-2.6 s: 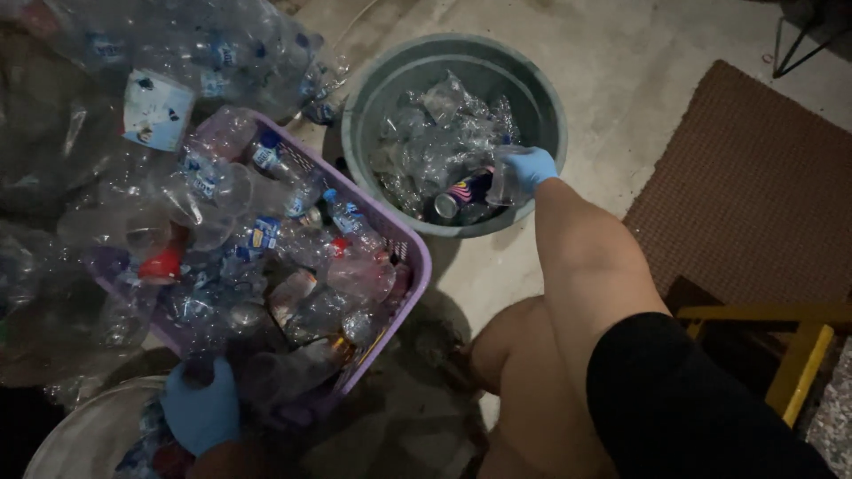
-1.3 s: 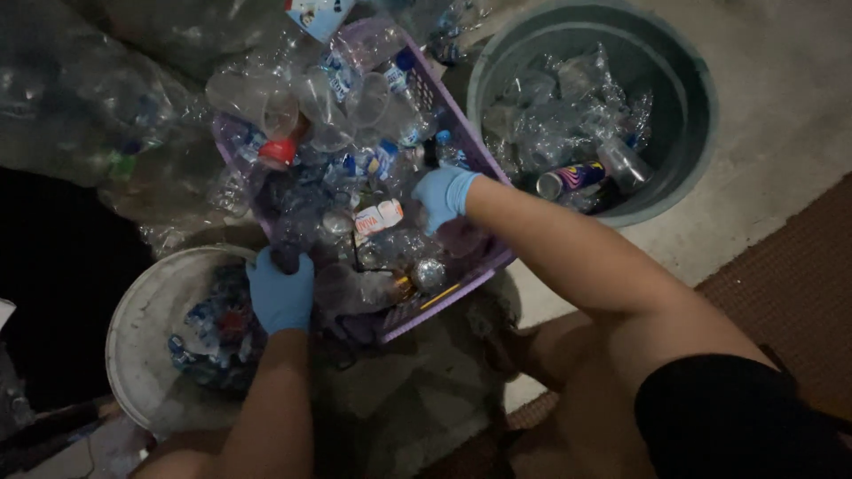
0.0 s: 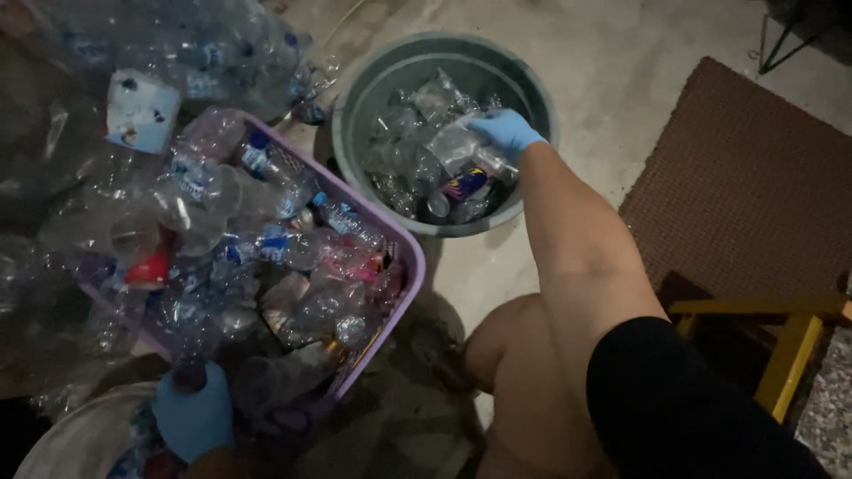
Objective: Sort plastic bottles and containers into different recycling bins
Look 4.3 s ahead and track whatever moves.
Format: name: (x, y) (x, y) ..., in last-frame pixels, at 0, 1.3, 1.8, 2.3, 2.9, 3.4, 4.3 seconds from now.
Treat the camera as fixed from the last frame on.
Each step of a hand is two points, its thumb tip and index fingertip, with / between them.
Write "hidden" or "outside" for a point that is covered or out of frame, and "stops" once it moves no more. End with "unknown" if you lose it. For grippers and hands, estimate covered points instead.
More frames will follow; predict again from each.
clear plastic cup: hidden (310, 262) (324, 280) (313, 280) (336, 157) (481, 145) hidden
left hand: (208, 368)/(197, 379) (191, 378)/(181, 384) (192, 371)/(179, 376) (193, 371)/(169, 376) (201, 366)/(182, 372) (211, 366)/(193, 372) (202, 368)/(184, 369)
right hand: (469, 125)/(473, 130) (317, 173)/(322, 154) (324, 280)/(331, 271) (304, 263)/(315, 258) (343, 140)/(343, 129) (484, 132)/(495, 129) (356, 152)/(350, 127)

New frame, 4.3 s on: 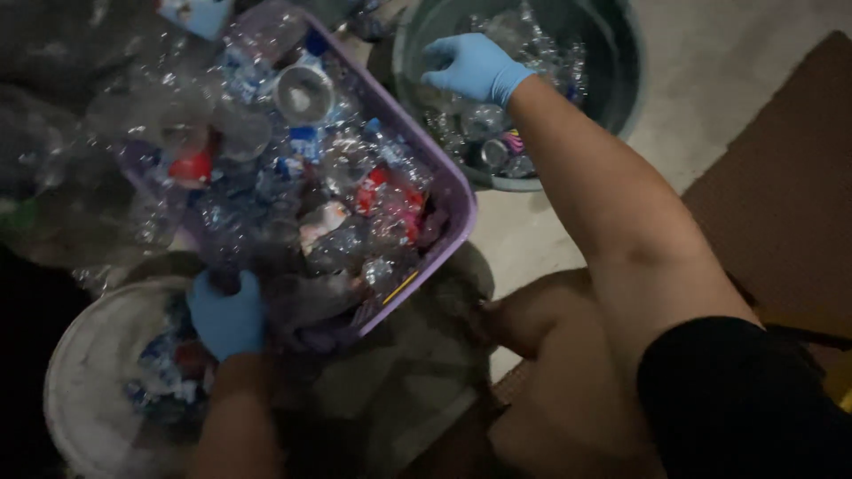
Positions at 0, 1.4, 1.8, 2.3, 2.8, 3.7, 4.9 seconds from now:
clear plastic bottle with blue label: (339, 249) (341, 256) (260, 218) (91, 311) (92, 412) (26, 360) (33, 377)
left hand: (243, 276)/(226, 273) (235, 278)/(207, 278) (235, 278)/(202, 275) (136, 331)/(120, 320) outside/(72, 345) outside outside
right hand: (433, 82)/(431, 52) (358, 267)/(373, 243) (273, 218)/(284, 188) (135, 334)/(53, 290) (101, 456)/outside (112, 409)/(85, 382) (95, 457)/(64, 433)

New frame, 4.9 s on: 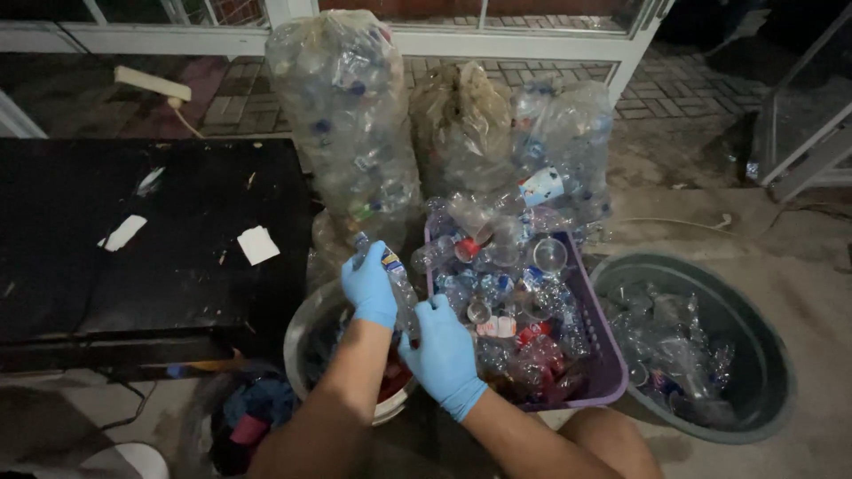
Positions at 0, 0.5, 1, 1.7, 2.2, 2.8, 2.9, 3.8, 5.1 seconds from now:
clear plastic bottle with blue label: (394, 283) (413, 274) (403, 281) (395, 277) (401, 279) (399, 276) (397, 277) (403, 273) (354, 262)
dark-handled scissors: hidden hidden hidden (450, 365) (457, 360) (466, 317) (454, 328) (443, 330) (465, 351)
left hand: (376, 245)/(371, 248) (395, 249)/(417, 240) (406, 249)/(399, 244) (406, 246)/(394, 237) (413, 247)/(399, 238) (393, 241)/(395, 234) (394, 242)/(396, 233) (400, 252)/(400, 230) (346, 231)/(337, 229)
right hand: (407, 335)/(420, 313) (432, 331)/(445, 311) (429, 336)/(442, 318) (449, 393)/(463, 385) (454, 377)/(461, 361) (456, 325)/(443, 322) (453, 337)/(437, 334) (445, 345)/(431, 336) (463, 363)/(476, 355)

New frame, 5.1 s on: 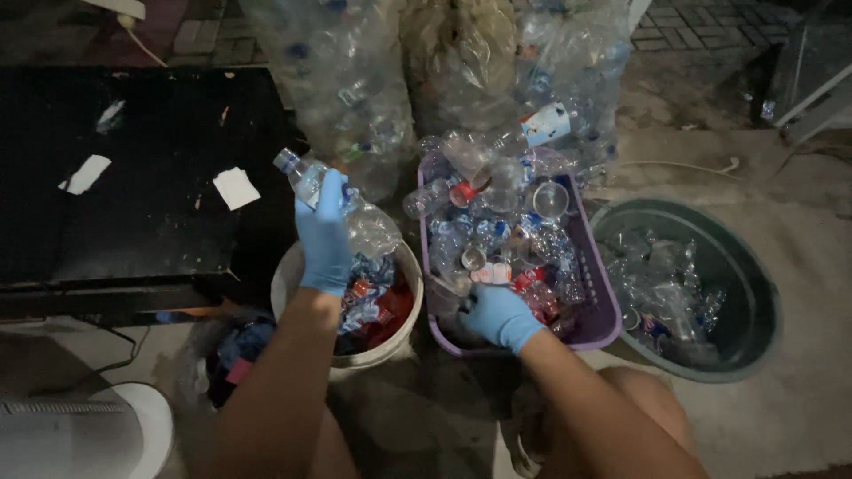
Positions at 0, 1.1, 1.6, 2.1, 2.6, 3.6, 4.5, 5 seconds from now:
clear plastic bottle with blue label: (342, 208) (370, 213) (378, 214) (428, 236) (453, 244) stops
dark-handled scissors: (462, 301) (449, 333) (452, 328) (482, 337) stops
left hand: (332, 172)/(322, 170) (378, 180)/(355, 166) (387, 182)/(363, 167) (430, 192)/(411, 179) (462, 244)/(441, 215) (419, 223)/(419, 215) (439, 226)/(435, 220) (440, 229)/(435, 223)
right hand: (459, 312)/(473, 304) (459, 327)/(467, 329) (464, 325)/(469, 330) (454, 251)/(466, 215) (447, 258)/(482, 193) (449, 255)/(471, 199) (430, 273)/(472, 209) (436, 270)/(479, 206)

